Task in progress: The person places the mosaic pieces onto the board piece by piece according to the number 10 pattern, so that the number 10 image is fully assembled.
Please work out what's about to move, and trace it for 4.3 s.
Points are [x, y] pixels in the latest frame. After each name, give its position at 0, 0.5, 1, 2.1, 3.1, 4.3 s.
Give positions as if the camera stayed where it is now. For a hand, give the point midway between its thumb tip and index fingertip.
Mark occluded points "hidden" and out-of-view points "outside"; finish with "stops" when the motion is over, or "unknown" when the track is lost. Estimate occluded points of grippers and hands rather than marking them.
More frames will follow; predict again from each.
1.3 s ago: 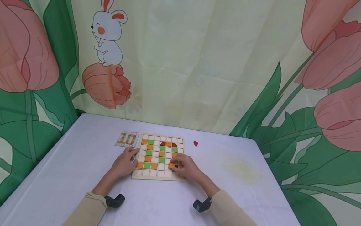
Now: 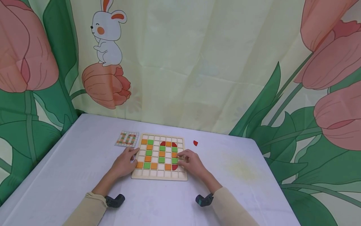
red quarter-circle mosaic tile: [196, 143] [196, 143] [196, 143] [196, 144] [184, 149] [161, 166]
right hand: [178, 159] [190, 153] [196, 145] [197, 146] [186, 151] [163, 168]

